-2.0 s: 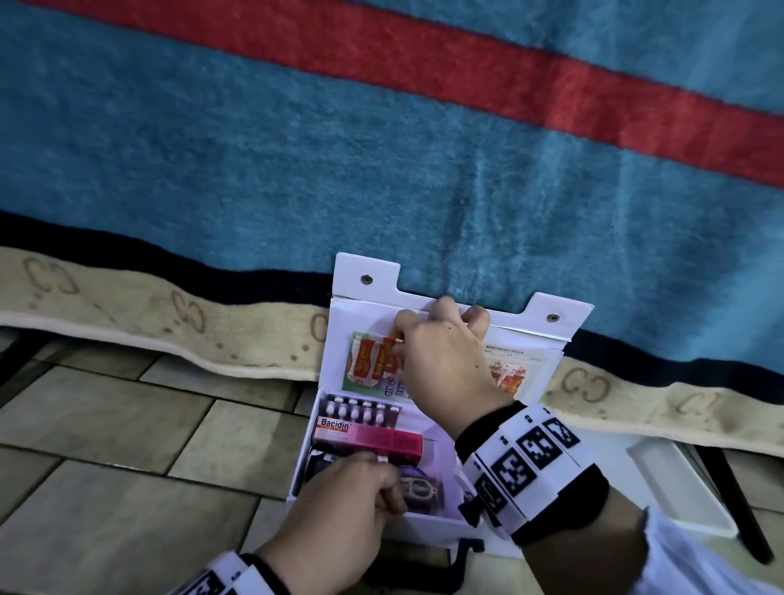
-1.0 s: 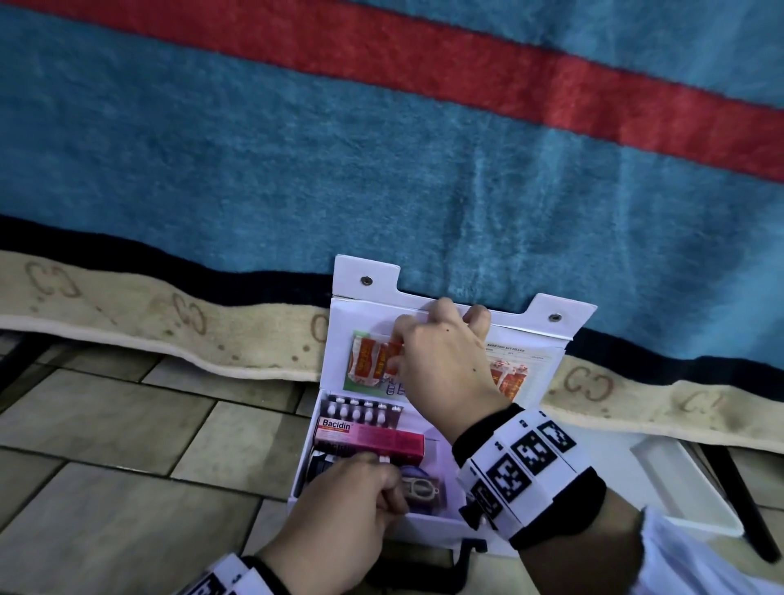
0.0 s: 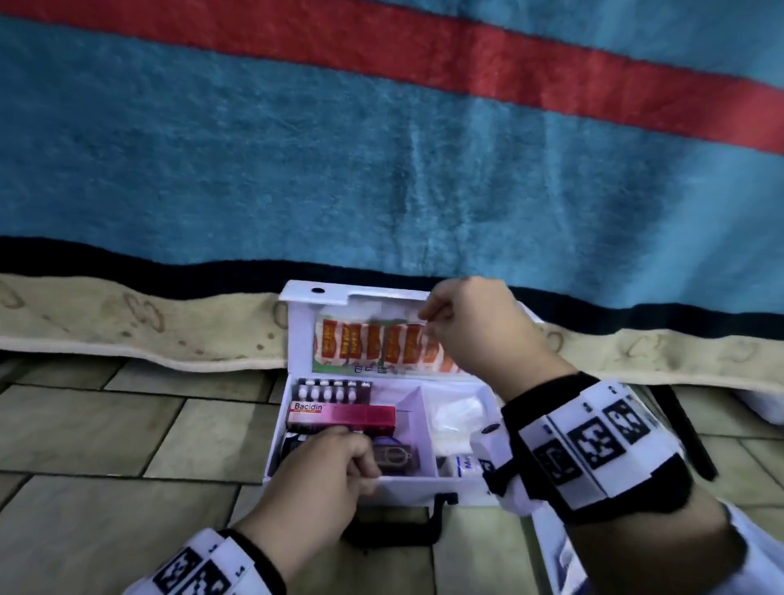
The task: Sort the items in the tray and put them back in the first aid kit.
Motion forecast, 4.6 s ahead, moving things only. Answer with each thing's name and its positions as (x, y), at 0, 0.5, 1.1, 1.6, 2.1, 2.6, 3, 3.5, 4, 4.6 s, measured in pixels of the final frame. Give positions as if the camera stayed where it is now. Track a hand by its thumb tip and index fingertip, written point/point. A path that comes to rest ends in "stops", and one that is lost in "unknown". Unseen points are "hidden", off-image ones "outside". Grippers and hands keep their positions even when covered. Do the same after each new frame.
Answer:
white first aid kit with black handle: (394, 411) (390, 446) (399, 424) (396, 404) (409, 395) (407, 389) (405, 394) (401, 409) (402, 413) (409, 410)
orange adhesive bandage: hidden outside outside (691, 514) (489, 316) (478, 330) (476, 350) hidden hidden hidden
orange adhesive bandage pair: hidden (610, 536) (610, 536) (610, 536) (610, 536) (610, 536) (610, 536) (610, 536) (611, 532) (655, 528)
left hand: (370, 477)/(369, 487) (362, 489)/(369, 496) (347, 345)/(329, 336) (327, 330)/(323, 267) (365, 327)/(386, 282) (366, 318)/(385, 279) (363, 317)/(388, 273) (367, 325)/(387, 277) (370, 335)/(383, 284) (358, 312)/(385, 281)
right hand: (427, 323)/(413, 320) outside/(648, 551) outside/(657, 573) (708, 498)/(687, 511) (504, 306)/(483, 305) (497, 325)/(465, 321) (483, 331)/(470, 325) (579, 417)/(572, 403) (610, 536)/(613, 504) (653, 511)/(666, 526)

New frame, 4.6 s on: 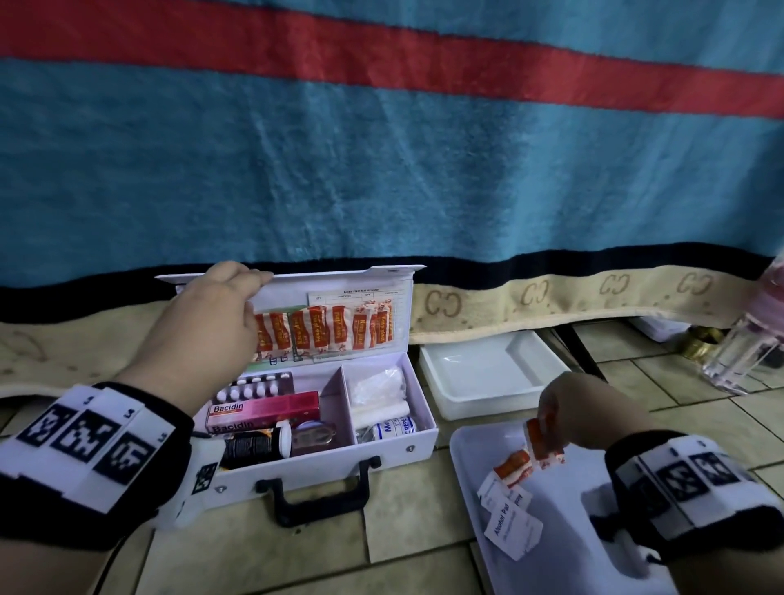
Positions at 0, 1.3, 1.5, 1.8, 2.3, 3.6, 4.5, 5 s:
orange adhesive bandage pair: (543, 442) (335, 299) (337, 307) (337, 317) hidden hidden hidden hidden
orange adhesive bandage: (513, 467) hidden hidden hidden hidden (513, 465) (387, 393) (337, 275)
left hand: (243, 303)/(270, 270) (258, 273)/(276, 259) (257, 273)/(275, 258) (257, 273)/(275, 257) (248, 288)/(268, 263) (265, 344)/(265, 287) (271, 337)/(282, 316) (287, 354)/(296, 299)
right hand: (544, 429)/(550, 438) (327, 296)/(333, 293) (349, 296)/(332, 297) (346, 303)/(331, 302) (379, 306)/(364, 294) (530, 453)/(534, 448) (395, 384)/(385, 374) (343, 269)/(338, 271)

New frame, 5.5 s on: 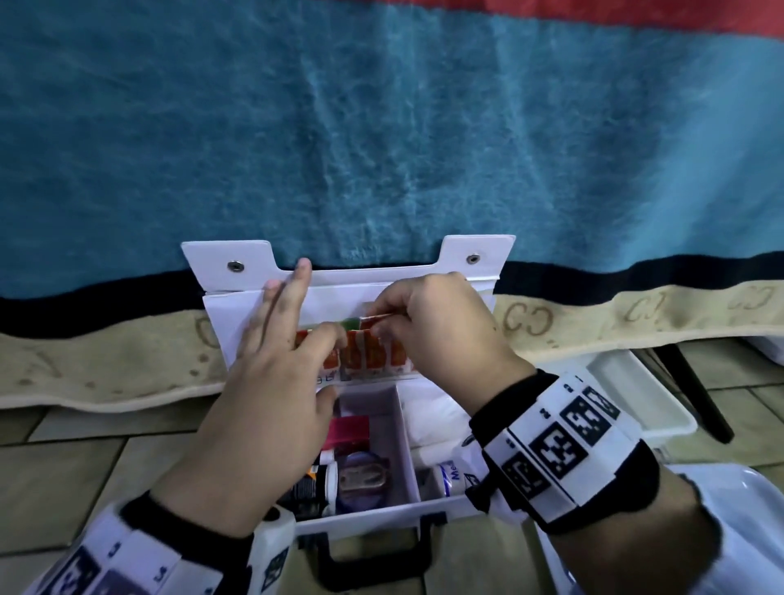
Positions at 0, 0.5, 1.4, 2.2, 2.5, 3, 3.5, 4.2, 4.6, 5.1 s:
white first aid kit with black handle: (365, 402) (362, 403) (359, 402) (355, 422) (347, 424) (347, 424) (347, 424) (369, 421) stops
orange adhesive bandage: (374, 324) (355, 342) (352, 346) hidden hidden hidden hidden hidden hidden hidden
white alcohol pad packet: outside outside outside outside outside outside (687, 503) (397, 305) (373, 336) (369, 354)
white alcohol pad packet: (585, 560) (585, 560) (585, 560) (585, 560) (585, 560) (602, 590) (592, 521) (332, 413) (339, 407) (338, 394)
left hand: (331, 390)/(343, 352) (326, 389)/(345, 351) (320, 390)/(339, 346) (368, 405)/(364, 352) (516, 486)/(508, 457) (589, 580)/(601, 556) (596, 516)/(606, 520) (335, 411)/(342, 401) (334, 399)/(345, 392) (325, 397)/(337, 387)
right hand: (373, 323)/(359, 315) (353, 316)/(346, 318) (363, 319)/(350, 321) (640, 555)/(621, 515) outside/(614, 568) outside (697, 498)/(704, 516) (408, 304)/(403, 304) (390, 332)/(367, 324) (386, 320)/(371, 327)

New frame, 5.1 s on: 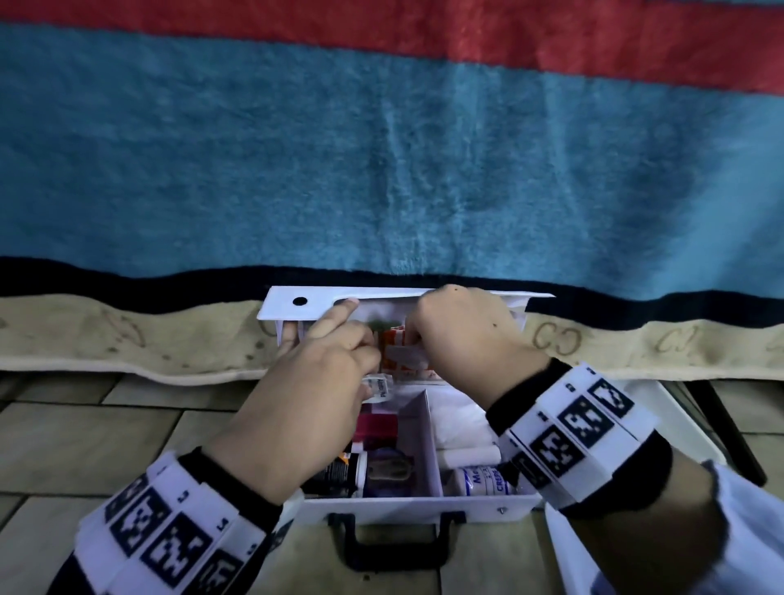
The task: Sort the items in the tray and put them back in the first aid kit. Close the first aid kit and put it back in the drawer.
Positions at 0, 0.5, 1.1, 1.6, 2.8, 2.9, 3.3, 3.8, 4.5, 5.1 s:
white first aid kit with black handle: (397, 417) (397, 418) (400, 416) (399, 415) (401, 406) (401, 406) (401, 407) (402, 407) (402, 406) (399, 448)
white alcohol pad packet: (376, 389) (380, 387) (394, 377) (416, 336) (453, 362) (453, 362) (453, 363) (453, 365) (457, 365) hidden
left hand: (367, 388)/(378, 381) (364, 396)/(366, 394) (393, 379)/(390, 354) (355, 385)/(405, 336) (384, 375)/(394, 373) (384, 384)/(393, 370) (390, 365)/(400, 347) (381, 362)/(420, 331) (382, 339)/(400, 307) (275, 345)/(280, 353)
right hand: (426, 326)/(411, 331) (411, 327)/(399, 335) (409, 370)/(403, 376) (430, 329)/(424, 328) (478, 333)/(455, 333) (471, 333)/(452, 333) (474, 337)/(456, 341) (461, 337)/(449, 337) (464, 336)/(448, 340) (521, 353)/(510, 349)

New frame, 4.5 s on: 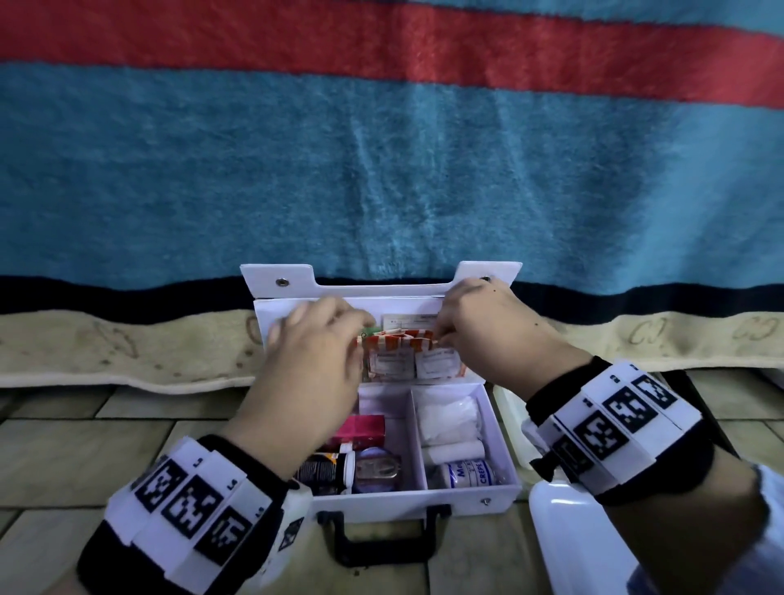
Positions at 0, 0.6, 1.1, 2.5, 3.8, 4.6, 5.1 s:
white first aid kit with black handle: (385, 405) (380, 438) (382, 457) (381, 448) stops
white plastic container: (517, 423) (517, 423) (517, 423) (517, 423) (644, 417) (654, 435) (622, 431)
clear plastic container lid: hidden hidden hidden hidden (614, 477) (640, 441) (616, 429)
left hand: (362, 340)/(379, 310) (258, 349)/(262, 356) (273, 490)/(272, 497) (331, 507)/(338, 445) (583, 457)/(592, 439) (553, 433)/(564, 414) (544, 432)/(525, 412)
right hand: (443, 336)/(428, 341) (492, 347)/(483, 345) (490, 509)/(477, 504) (505, 504)/(483, 450) (709, 467)/(716, 471) (698, 374)/(696, 396) (653, 394)/(660, 399)

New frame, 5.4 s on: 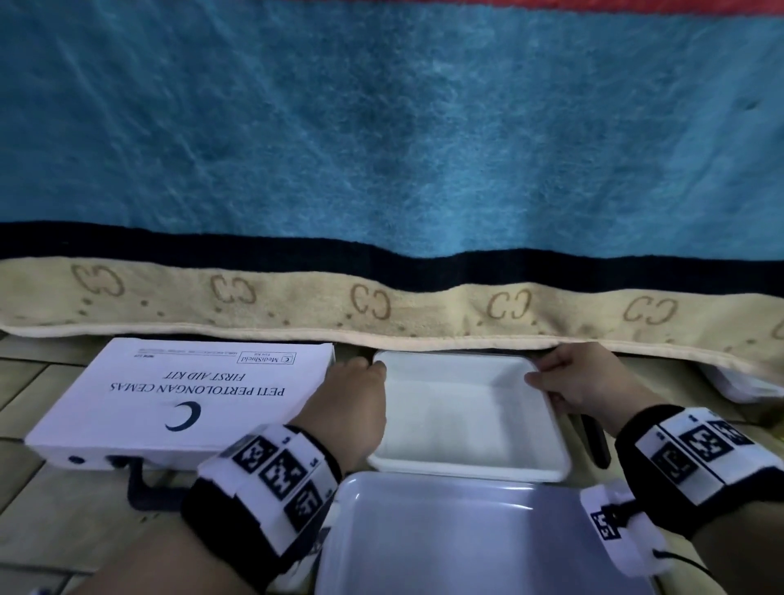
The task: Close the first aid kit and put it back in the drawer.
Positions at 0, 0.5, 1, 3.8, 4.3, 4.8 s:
white first aid kit with black handle: (186, 405) (186, 405) (186, 405) outside outside outside
left hand: (377, 402)/(381, 360) (354, 422)/(355, 391) outside/(220, 562) unknown
right hand: (525, 380)/(536, 378) (560, 359)/(570, 385) outside unknown

